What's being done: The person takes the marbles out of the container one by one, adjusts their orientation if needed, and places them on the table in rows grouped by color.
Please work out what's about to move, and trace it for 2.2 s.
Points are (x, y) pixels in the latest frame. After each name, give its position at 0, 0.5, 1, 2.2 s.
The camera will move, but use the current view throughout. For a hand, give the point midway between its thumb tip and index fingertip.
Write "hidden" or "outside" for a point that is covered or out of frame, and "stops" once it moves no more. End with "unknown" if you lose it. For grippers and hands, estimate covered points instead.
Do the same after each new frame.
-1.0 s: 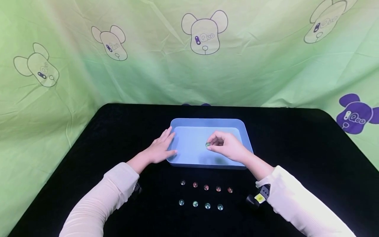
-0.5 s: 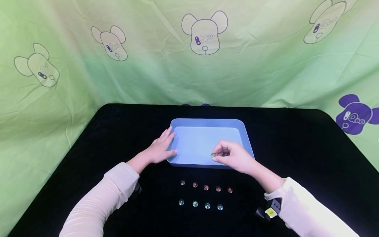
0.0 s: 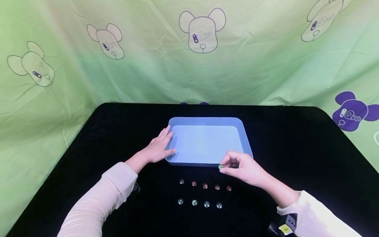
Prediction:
green glass marble: (221, 167) (224, 182) (228, 198) hidden
right hand: (230, 169) (234, 185) (239, 199) unknown

